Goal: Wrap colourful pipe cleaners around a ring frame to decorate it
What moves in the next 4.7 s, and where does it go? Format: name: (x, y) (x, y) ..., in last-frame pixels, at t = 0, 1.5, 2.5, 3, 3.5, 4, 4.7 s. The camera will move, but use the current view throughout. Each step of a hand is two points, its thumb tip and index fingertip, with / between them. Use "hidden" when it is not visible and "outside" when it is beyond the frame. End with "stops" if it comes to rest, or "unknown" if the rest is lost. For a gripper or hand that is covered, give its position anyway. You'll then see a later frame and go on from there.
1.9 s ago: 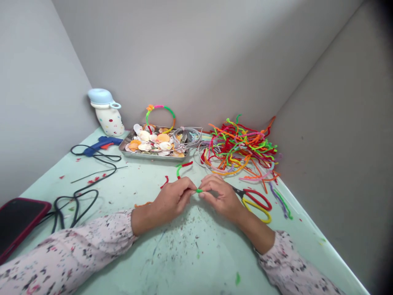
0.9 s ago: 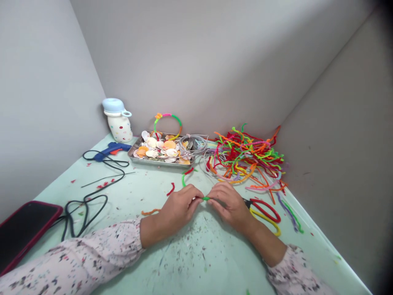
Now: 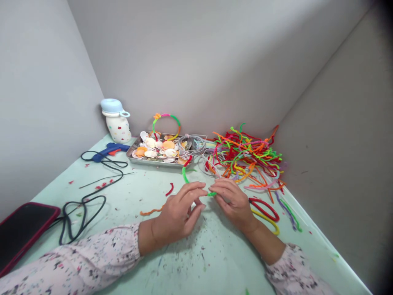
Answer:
wire ring partly wrapped in red and green: (200, 175) (198, 183) (202, 186) (202, 184) stops
long red pipe cleaner: hidden hidden hidden hidden hidden (231, 163) (279, 143)
left hand: (199, 206)/(206, 195) (199, 203)/(205, 200) (201, 206)/(207, 204) (186, 177)/(186, 175) (209, 235)/(208, 235) (209, 243)/(207, 239) (209, 237)/(209, 237)
right hand: (216, 194)/(209, 190) (214, 199)/(202, 194) (237, 171)/(231, 168) (229, 168)/(225, 169) (222, 168)/(219, 166) (233, 159)/(228, 159) (286, 138)/(278, 137)

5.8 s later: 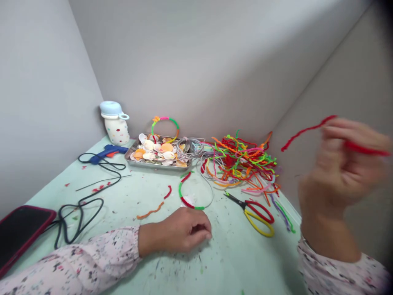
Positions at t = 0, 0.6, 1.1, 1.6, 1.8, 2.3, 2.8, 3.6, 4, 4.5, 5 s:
long red pipe cleaner: (332, 123) (217, 186) (203, 199) (183, 243) (179, 239) (176, 238) (175, 237) stops
left hand: (207, 237)/(210, 239) (200, 193)/(210, 199) (207, 204)/(209, 210) (207, 205)/(207, 208) (206, 202)/(206, 208) stops
right hand: (326, 139)/(317, 130) (239, 156)/(233, 157) (230, 169)/(225, 170) (206, 182)/(202, 185) (206, 182)/(204, 181) (214, 178)/(215, 182) (214, 177)/(212, 182) (212, 180)/(212, 184) (208, 184)/(209, 190) (211, 182)/(208, 183) (210, 179)/(210, 184)

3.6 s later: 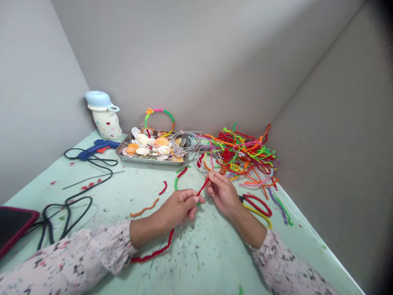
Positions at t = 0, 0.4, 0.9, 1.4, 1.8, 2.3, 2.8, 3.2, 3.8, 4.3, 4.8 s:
long red pipe cleaner: (171, 234) (171, 233) (171, 233) (171, 231) (182, 218) (183, 216) (189, 212) (193, 204) (195, 199) stops
right hand: (210, 174)/(209, 178) (205, 178)/(206, 185) (208, 176)/(205, 177) (207, 173)/(207, 178) (214, 169)/(213, 174) (207, 175)/(209, 185) (214, 169)/(213, 178) (214, 169)/(214, 178) (202, 181)/(208, 191) (204, 183)/(198, 180) (202, 180)/(207, 190)

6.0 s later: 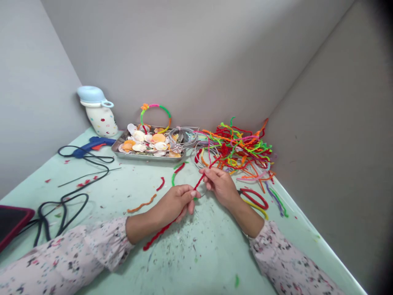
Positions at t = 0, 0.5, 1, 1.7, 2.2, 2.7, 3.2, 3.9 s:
long red pipe cleaner: (193, 192) (194, 192) (196, 190) (200, 189) (199, 182) (202, 181) (208, 176) (209, 168)
right hand: (206, 169)/(200, 174) (205, 167)/(212, 180) (207, 165)/(214, 178) (213, 161)/(217, 174) (206, 173)/(200, 172) (205, 169)/(210, 180) (212, 164)/(215, 175) (211, 164)/(207, 169)

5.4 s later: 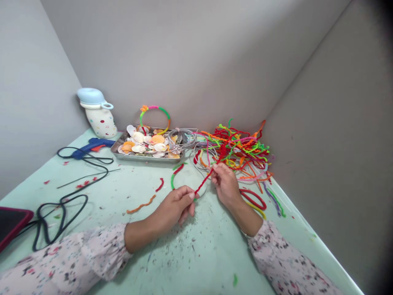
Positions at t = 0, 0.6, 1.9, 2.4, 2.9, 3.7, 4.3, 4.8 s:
left hand: (197, 193)/(196, 200) (199, 193)/(196, 200) (198, 206)/(195, 215) (193, 194)/(198, 201) (194, 193)/(191, 200) (196, 197)/(192, 202) (189, 201)/(187, 203) (196, 191)/(199, 199)
right hand: (213, 164)/(216, 172) (203, 173)/(207, 183) (206, 172)/(206, 179) (209, 169)/(209, 175) (209, 170)/(207, 175) (210, 170)/(209, 177) (207, 172)/(210, 183) (209, 170)/(205, 176)

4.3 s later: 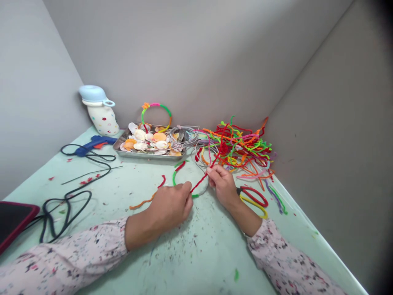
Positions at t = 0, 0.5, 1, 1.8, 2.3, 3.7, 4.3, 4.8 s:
left hand: (190, 197)/(188, 199) (198, 187)/(201, 194) (195, 192)/(194, 197) (201, 190)/(203, 195) (196, 189)/(196, 193) (199, 188)/(198, 196) (202, 196)/(203, 202) (202, 192)/(207, 204)
right hand: (208, 168)/(211, 180) (210, 167)/(207, 172) (210, 167)/(212, 177) (208, 168)/(206, 174) (208, 167)/(209, 176) (213, 163)/(212, 166) (220, 157)/(220, 163) (215, 161)/(213, 163)

